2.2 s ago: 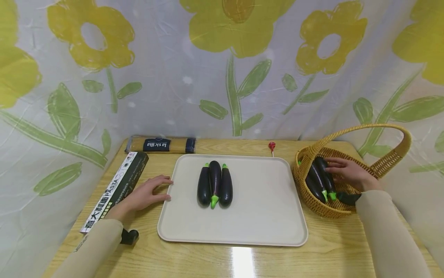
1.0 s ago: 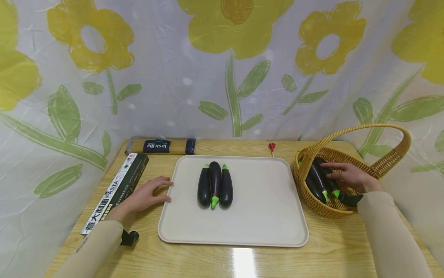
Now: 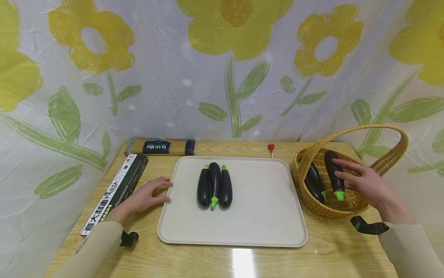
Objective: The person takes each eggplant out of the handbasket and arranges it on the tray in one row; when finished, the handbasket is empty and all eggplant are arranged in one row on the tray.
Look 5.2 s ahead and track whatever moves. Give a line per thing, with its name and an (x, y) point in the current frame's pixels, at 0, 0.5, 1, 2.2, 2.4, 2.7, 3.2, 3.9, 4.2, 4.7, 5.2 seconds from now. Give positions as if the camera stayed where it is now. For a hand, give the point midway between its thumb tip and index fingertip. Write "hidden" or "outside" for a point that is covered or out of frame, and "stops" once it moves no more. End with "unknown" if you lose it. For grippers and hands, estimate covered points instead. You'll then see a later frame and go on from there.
dark purple eggplant: (334, 173) (337, 187) (316, 194) (246, 183) (242, 183) (238, 183) stops
right hand: (327, 165) (331, 179) (309, 186) (237, 179) (233, 179) (230, 178) (229, 178) (230, 179) (237, 186) (268, 188) (301, 182)

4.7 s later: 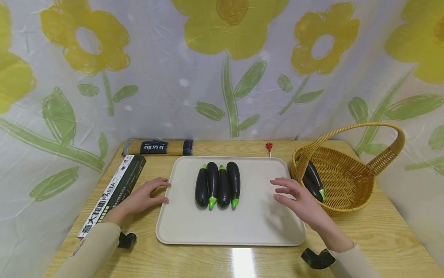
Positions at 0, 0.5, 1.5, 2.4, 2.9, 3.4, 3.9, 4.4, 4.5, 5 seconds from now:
dark purple eggplant: (314, 177) (314, 177) (314, 177) (315, 178) (322, 174) (320, 174) (325, 172) (327, 172) (328, 173) (326, 187)
right hand: (266, 188) (299, 181) (317, 154) (302, 168) (309, 165) (308, 167) (314, 166) (315, 165) (316, 165) (316, 177)

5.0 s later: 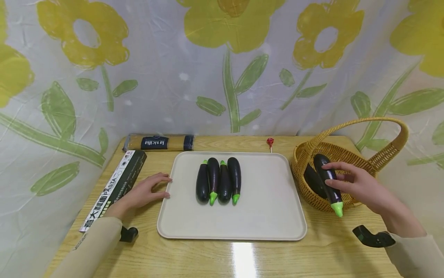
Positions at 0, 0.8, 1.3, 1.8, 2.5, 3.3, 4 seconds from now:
dark purple eggplant: (328, 182) (301, 187) (281, 182) (262, 183) (249, 179) (246, 180) (246, 180)
right hand: (317, 173) (291, 180) (270, 176) (252, 178) (240, 174) (240, 174) (244, 174)

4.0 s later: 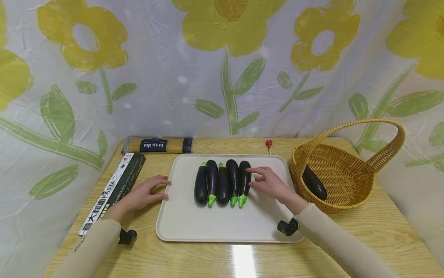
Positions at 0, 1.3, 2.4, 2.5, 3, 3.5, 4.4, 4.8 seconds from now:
dark purple eggplant: (313, 182) (313, 182) (313, 183) (313, 182) (317, 177) (316, 176) (328, 182) (320, 201)
right hand: (243, 176) (317, 163) (301, 170) (301, 171) (306, 165) (304, 169) (318, 173) (309, 190)

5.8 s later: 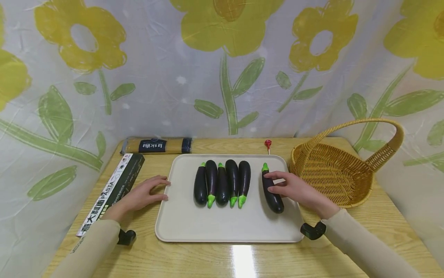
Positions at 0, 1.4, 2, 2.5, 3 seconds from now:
dark purple eggplant: (271, 190) (259, 185) stops
right hand: (260, 182) (249, 178) stops

